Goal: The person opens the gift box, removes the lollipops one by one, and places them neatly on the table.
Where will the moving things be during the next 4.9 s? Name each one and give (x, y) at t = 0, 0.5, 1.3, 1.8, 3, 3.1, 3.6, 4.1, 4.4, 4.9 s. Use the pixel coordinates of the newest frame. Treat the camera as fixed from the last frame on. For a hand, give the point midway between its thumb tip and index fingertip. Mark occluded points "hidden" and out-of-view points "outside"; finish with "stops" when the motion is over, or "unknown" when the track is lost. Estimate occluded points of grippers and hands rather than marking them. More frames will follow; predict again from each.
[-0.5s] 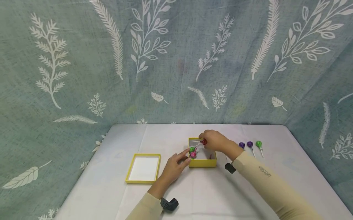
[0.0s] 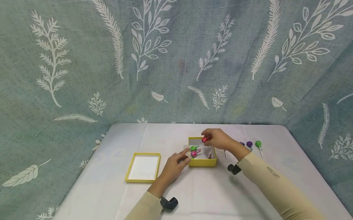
red lollipop: (204, 141) (205, 138) (214, 141) (221, 147) (230, 161) (230, 161) (231, 164) stops
right hand: (196, 139) (196, 136) (204, 138) (211, 144) (221, 159) (221, 159) (221, 163) stops

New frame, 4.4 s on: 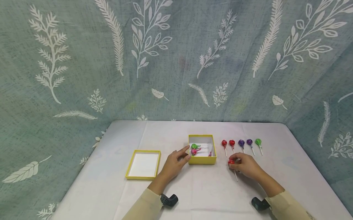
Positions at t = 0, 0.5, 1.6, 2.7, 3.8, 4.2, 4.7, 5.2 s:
right hand: (222, 163) (221, 163) (216, 155) (191, 146) (185, 146) (185, 145) (185, 148) (187, 149)

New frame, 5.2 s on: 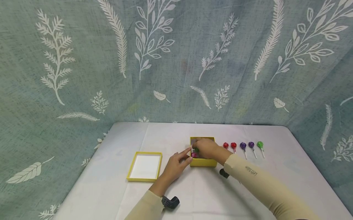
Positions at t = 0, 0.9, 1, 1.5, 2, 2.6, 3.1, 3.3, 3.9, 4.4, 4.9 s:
green lollipop: (196, 150) (201, 143) (203, 141) (212, 143) (222, 147) (231, 149) (237, 155) (239, 156) (242, 164) stops
right hand: (188, 151) (193, 143) (194, 142) (203, 143) (212, 148) (222, 149) (227, 154) (229, 156) (233, 163) stops

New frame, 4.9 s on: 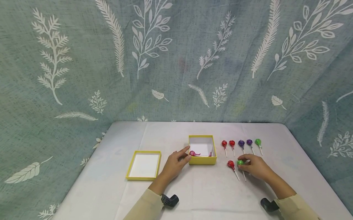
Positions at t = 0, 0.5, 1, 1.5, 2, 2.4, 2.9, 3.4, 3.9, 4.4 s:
right hand: (231, 163) (231, 164) (231, 164) (231, 164) (229, 160) (219, 154) (204, 146) (190, 146) (184, 152) (184, 154)

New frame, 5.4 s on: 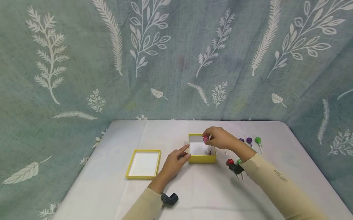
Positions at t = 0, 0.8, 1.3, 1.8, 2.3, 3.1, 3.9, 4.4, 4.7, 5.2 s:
pink lollipop: (206, 140) (223, 148) (232, 151) (239, 155) (246, 158) (249, 161) stops
right hand: (197, 140) (213, 147) (222, 149) (229, 154) (237, 157) (239, 160) (239, 160) (238, 163) (238, 160) (231, 147)

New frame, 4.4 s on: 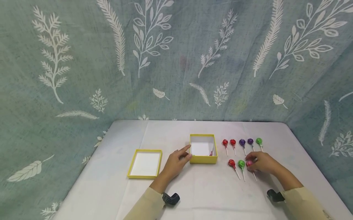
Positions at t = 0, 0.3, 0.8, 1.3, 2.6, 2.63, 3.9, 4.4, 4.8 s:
green lollipop: hidden hidden hidden hidden hidden hidden (197, 150) (202, 147) (207, 145)
right hand: (240, 163) (239, 161) (232, 148) (212, 142) (185, 154) (185, 154) (189, 150) (193, 147) (197, 146)

